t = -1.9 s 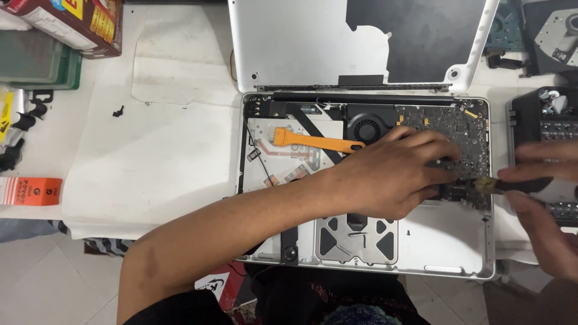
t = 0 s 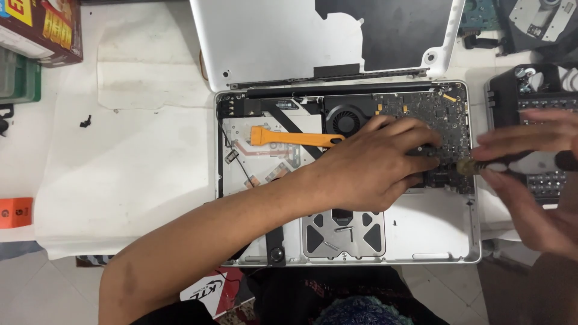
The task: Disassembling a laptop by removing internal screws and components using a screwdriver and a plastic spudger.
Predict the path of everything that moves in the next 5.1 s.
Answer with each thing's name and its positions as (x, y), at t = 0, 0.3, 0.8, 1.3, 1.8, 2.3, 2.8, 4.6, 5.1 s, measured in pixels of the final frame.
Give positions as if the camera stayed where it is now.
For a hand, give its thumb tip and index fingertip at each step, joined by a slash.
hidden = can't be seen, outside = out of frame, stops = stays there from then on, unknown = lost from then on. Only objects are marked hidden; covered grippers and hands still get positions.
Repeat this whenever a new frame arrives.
black and grey screwdriver with yellowish band: (499, 165) (500, 167) (496, 161) (499, 161) (498, 157) (497, 165) (505, 149) outside (564, 215)
left hand: (417, 182)/(436, 169) (417, 182)/(436, 169) (415, 180)/(436, 167) (416, 179)/(437, 168) (414, 180)/(437, 169) (414, 179)/(435, 172) (412, 177)/(439, 168) (539, 116)/(535, 111) (483, 84)/(496, 80)
right hand: (505, 177)/(484, 157) (495, 174)/(490, 136) (482, 164)/(466, 152) (497, 170)/(473, 154) (480, 163)/(466, 148) (485, 168)/(470, 158) (464, 154)/(507, 134) outside unknown

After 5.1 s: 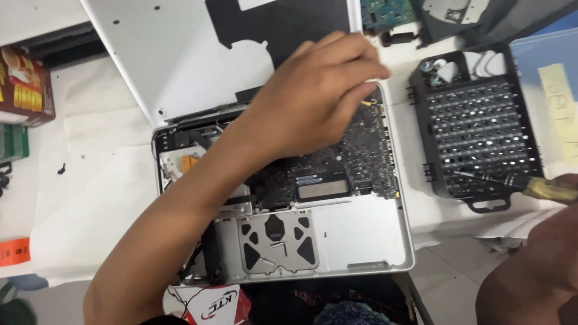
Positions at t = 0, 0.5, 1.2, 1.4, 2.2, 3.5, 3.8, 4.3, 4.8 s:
black and grey screwdriver with yellowish band: (525, 203) (488, 219) (422, 223) (415, 224) (413, 231) (430, 240) (418, 240) (421, 247) (404, 256)
left hand: (369, 86)/(386, 79) (231, 167)/(245, 149) (228, 214)/(225, 203) (235, 212)/(236, 203) (289, 242)/(304, 222) (311, 239)/(311, 231) (315, 236)/(307, 230) (315, 231)/(305, 230) (317, 230)/(307, 232)

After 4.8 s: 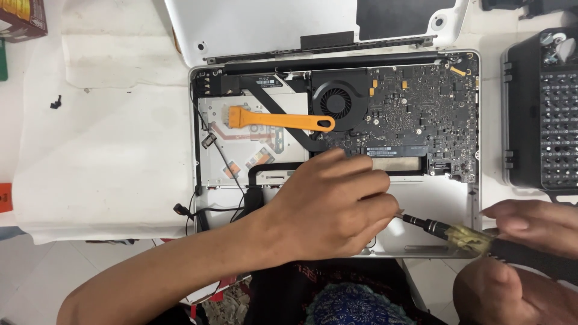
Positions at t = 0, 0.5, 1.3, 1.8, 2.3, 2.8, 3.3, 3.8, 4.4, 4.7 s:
black and grey screwdriver with yellowish band: (493, 246) (497, 255) (518, 210) (531, 181) (522, 173) (514, 174) (516, 173) (514, 168) (511, 178) (513, 174)
left hand: (394, 210)/(383, 211) (400, 213)/(391, 212) (402, 212)/(394, 181) (408, 175)/(425, 159) (406, 175)/(424, 162) (403, 172)/(427, 162) (402, 172)/(426, 163) (399, 177)/(431, 163) (416, 184)/(428, 179) (413, 183)/(436, 168)
right hand: (501, 259)/(511, 224) (503, 259)/(505, 234) unknown

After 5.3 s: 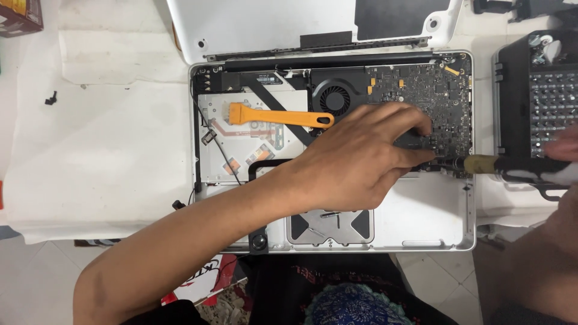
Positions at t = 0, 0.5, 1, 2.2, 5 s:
left hand: (404, 176)/(434, 162) (400, 173)/(433, 159) (396, 172)/(435, 157) (392, 170)/(432, 152) (378, 169)/(443, 125)
right hand: (522, 189)/(534, 146) (542, 177)/(535, 149) (501, 183)/(509, 176) unknown

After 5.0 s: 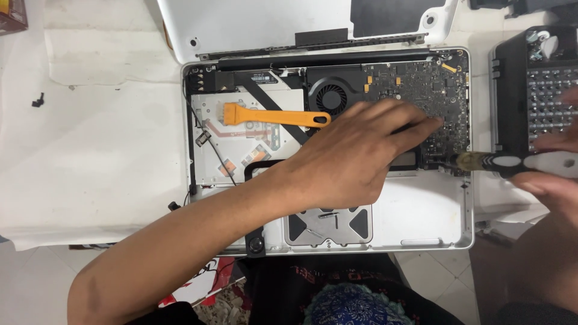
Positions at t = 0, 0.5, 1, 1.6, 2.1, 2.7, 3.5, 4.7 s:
black and grey screwdriver with yellowish band: (501, 163) (496, 165) (512, 162) (513, 162) (516, 154) (509, 153) (516, 161) (503, 160)
left hand: (375, 167)/(439, 122) (374, 167)/(439, 122) (409, 151)/(449, 117) (328, 128)/(335, 98) stops
right hand: (523, 177)/(526, 142) (550, 176)/(500, 143) (526, 170)/outside (523, 162)/outside (533, 155)/outside (510, 154)/outside (534, 161)/outside (540, 170)/(575, 134)

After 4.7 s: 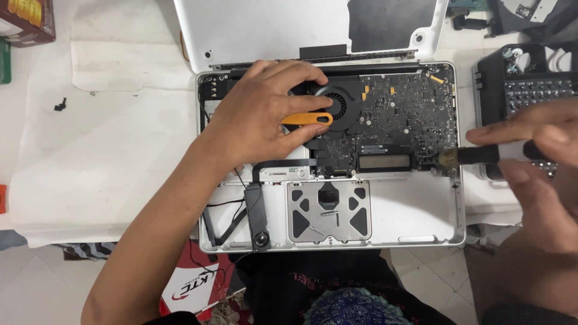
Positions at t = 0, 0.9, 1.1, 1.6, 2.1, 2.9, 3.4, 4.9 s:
black and grey screwdriver with yellowish band: (483, 154) (487, 156) (488, 152) (490, 157) (484, 160) (499, 161) (493, 159) (491, 157)
right hand: (516, 163)/(539, 128) (526, 167)/(556, 140) (523, 161)/(529, 157) (507, 155)/(556, 132) (485, 162)/(548, 141) (551, 156)/(533, 135) (525, 156)/(507, 135) (497, 161)/(498, 158)

